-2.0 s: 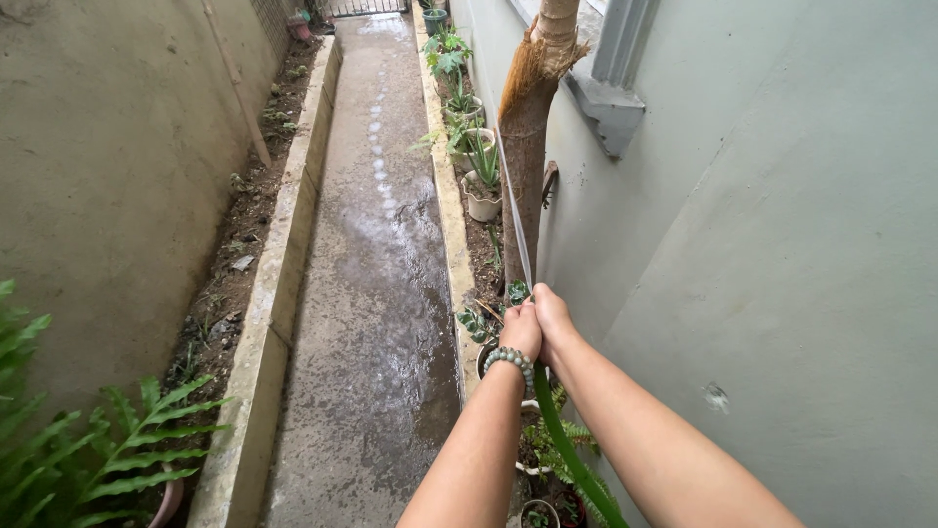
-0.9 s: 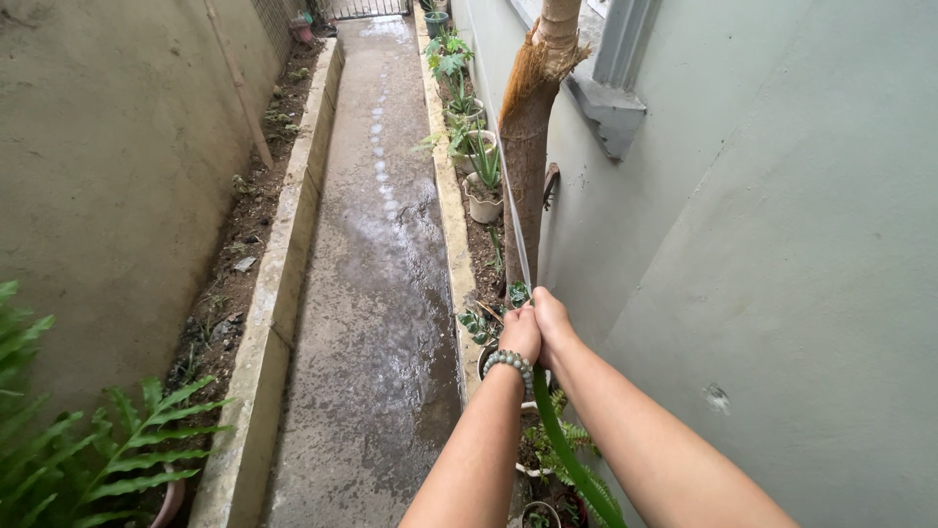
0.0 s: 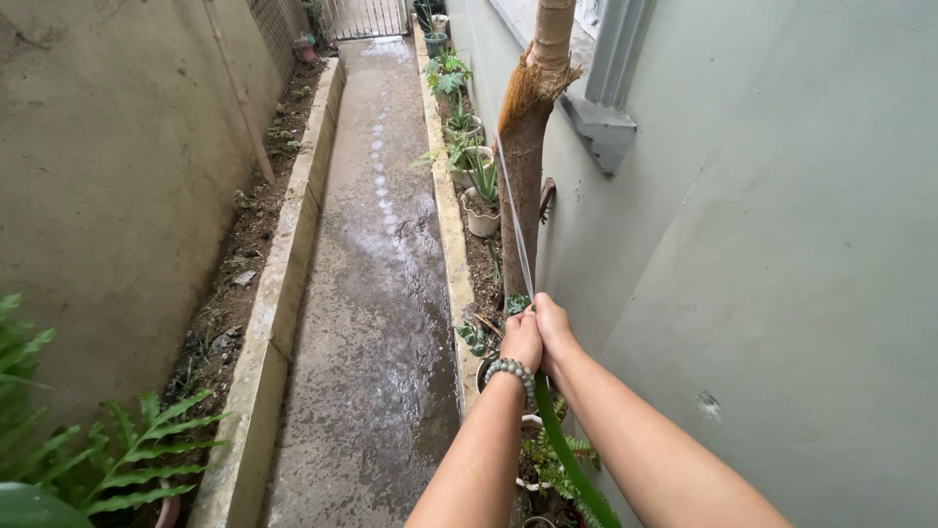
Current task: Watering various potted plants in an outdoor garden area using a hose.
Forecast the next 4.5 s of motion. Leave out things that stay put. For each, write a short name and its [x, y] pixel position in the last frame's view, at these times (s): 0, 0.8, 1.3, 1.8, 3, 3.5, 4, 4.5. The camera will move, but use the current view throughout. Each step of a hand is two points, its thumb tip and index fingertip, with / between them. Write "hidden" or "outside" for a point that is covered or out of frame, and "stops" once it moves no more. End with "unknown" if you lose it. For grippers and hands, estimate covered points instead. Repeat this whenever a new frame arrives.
left hand: [529, 310]/[526, 316] [529, 305]/[525, 309] [529, 303]/[525, 307] [526, 308]/[522, 311] [522, 317]/[526, 332] stops

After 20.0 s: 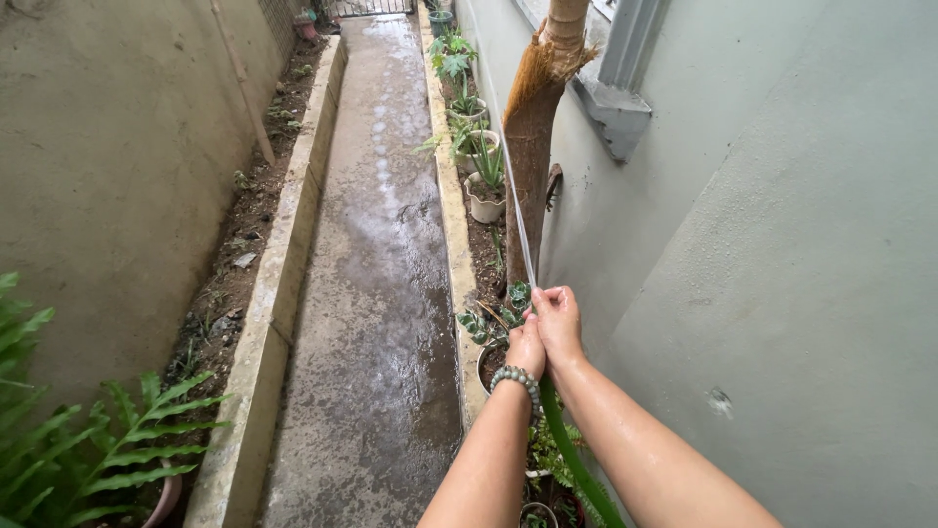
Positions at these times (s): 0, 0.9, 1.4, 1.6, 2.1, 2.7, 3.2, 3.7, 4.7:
left hand: [532, 314]/[543, 330] [531, 314]/[537, 329] [524, 317]/[529, 332] stops

